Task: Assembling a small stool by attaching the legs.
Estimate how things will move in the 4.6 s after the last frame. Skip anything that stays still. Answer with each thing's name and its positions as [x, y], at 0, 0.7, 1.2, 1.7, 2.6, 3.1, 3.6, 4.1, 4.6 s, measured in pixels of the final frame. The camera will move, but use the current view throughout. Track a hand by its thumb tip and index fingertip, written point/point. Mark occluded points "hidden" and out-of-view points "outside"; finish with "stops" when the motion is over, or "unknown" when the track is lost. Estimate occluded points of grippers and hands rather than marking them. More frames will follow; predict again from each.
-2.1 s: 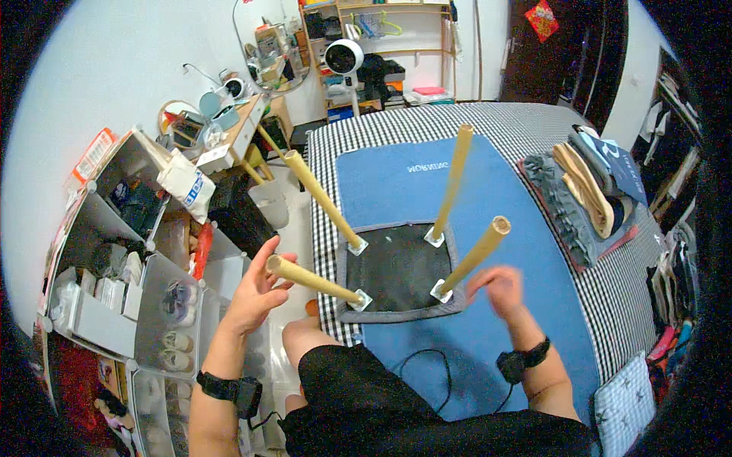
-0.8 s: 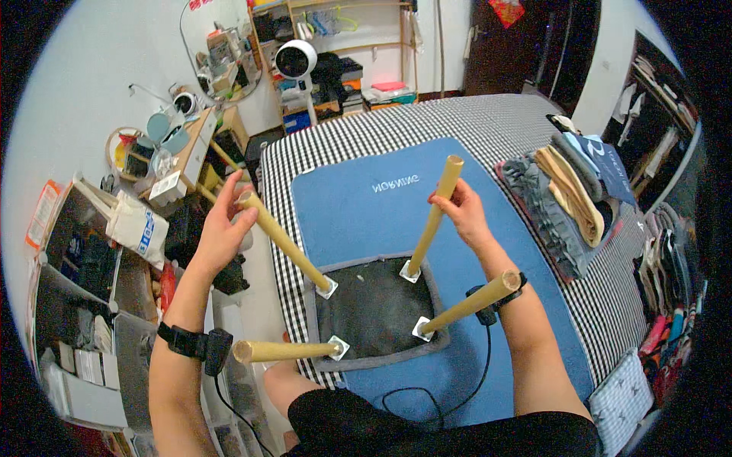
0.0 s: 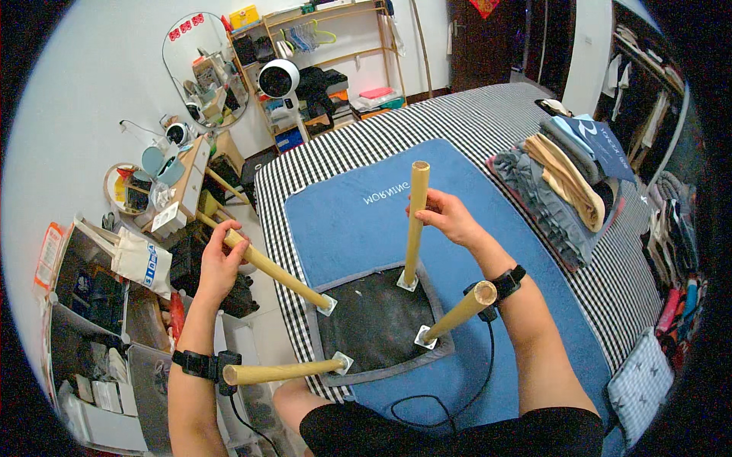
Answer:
small gray stool with wooden legs: [375, 322] [370, 348] [366, 359] [369, 363] [364, 356] [367, 360] [366, 355] [363, 364] [368, 351]
wooden stool leg: [460, 314] [458, 324] [458, 332] [467, 337] [463, 326] [462, 326] [469, 327] [475, 314] [464, 304]
left hand: [244, 243]/[238, 225] [174, 345]/[213, 320] [252, 363]/[255, 356] [243, 361]/[246, 354] [229, 353]/[231, 347] [238, 356]/[241, 350] [243, 354]/[246, 348] [250, 352]/[255, 347] [244, 353]/[245, 343]
right hand: [416, 215]/[409, 202] [478, 328]/[462, 281] [445, 333]/[461, 325] [457, 329]/[469, 301] [453, 308]/[465, 312] [452, 326]/[457, 304] [444, 331]/[460, 321] [445, 325]/[451, 295] [436, 339]/[430, 319]

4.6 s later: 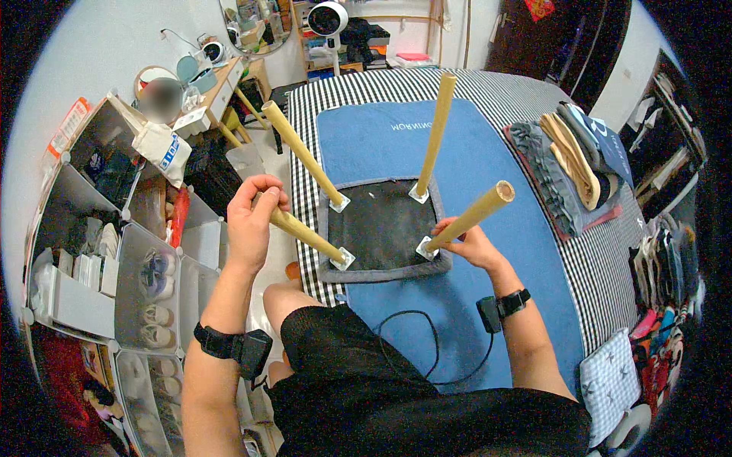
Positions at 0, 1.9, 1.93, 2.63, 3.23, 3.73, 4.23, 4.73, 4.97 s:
small gray stool with wooden legs: [383, 228] [371, 218] [368, 219] [343, 232] [335, 201] [333, 179] stops
wooden stool leg: [470, 218] [440, 234] [431, 237] [323, 280] [310, 239] [294, 227] [294, 233] [286, 230] [287, 221]
left hand: [276, 190]/[279, 182] [435, 250]/[438, 233] [426, 254]/[431, 237] [340, 285]/[329, 270] [325, 245]/[317, 230] [311, 231]/[313, 213] [313, 236]/[309, 215] [309, 226]/[293, 215] [309, 230]/[309, 210]
right hand: [440, 246]/[438, 227] [402, 283]/[404, 260] [400, 284]/[401, 261] [367, 292]/[356, 274] [351, 263]/[344, 247] [341, 247]/[338, 230] stops

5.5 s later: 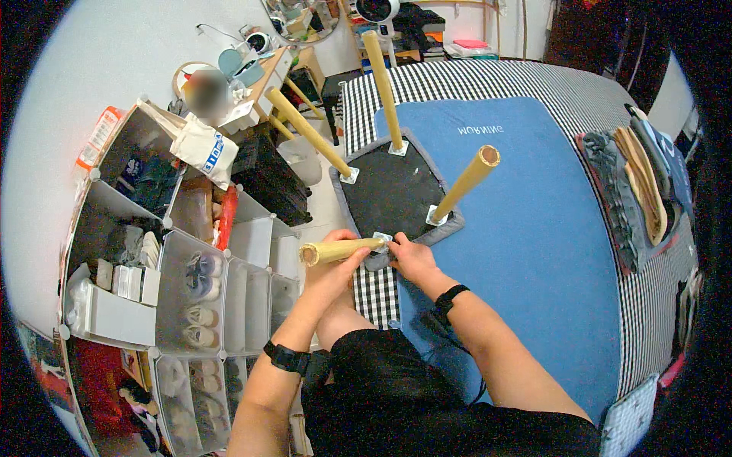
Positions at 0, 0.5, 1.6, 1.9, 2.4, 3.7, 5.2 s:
wooden stool leg: [341, 249] [341, 226] [354, 234] [353, 221] [350, 226] [357, 232] [354, 241]
left hand: [366, 251]/[353, 237] [358, 237]/[355, 225] [323, 192]/[334, 213] [317, 177]/[330, 199] [306, 168]/[324, 170] [329, 179]/[349, 190] [340, 248]/[336, 234]
right hand: [393, 264]/[392, 246] [466, 201]/[471, 186] [443, 149]/[452, 156] [442, 142]/[450, 149] [446, 141]/[454, 149] [447, 138]/[454, 146] [449, 133]/[455, 142]

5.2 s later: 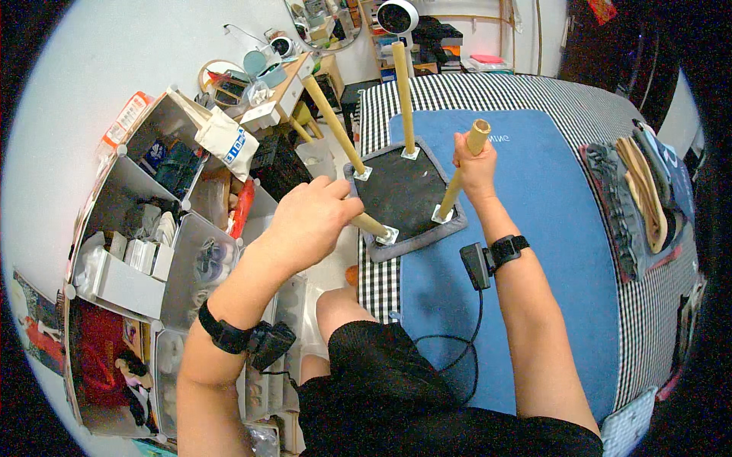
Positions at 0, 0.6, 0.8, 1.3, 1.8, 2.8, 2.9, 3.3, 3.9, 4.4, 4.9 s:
wooden stool leg: [361, 221] [362, 222] [364, 218] [350, 232] [349, 224] [349, 235] [369, 235] [363, 236] [367, 231] [361, 233] [338, 236]
left hand: [348, 226]/[346, 213] [351, 220]/[348, 208] [356, 217]/[344, 195] [343, 240]/[339, 221] [332, 229]/[335, 215] [334, 244]/[315, 238] [343, 243]/[332, 236] [334, 241]/[326, 233] [335, 237]/[335, 226] [323, 237]/[323, 229] [331, 222]/[311, 237]
right hand: [453, 135]/[459, 143] [450, 136]/[456, 145] [448, 138]/[455, 146] [449, 136]/[456, 145] [451, 136]/[457, 143] [428, 154]/[433, 153] [431, 157]/[437, 156] [430, 155]/[436, 153] [428, 156]/[433, 158] [426, 154]/[432, 153] [417, 158]/[424, 162]

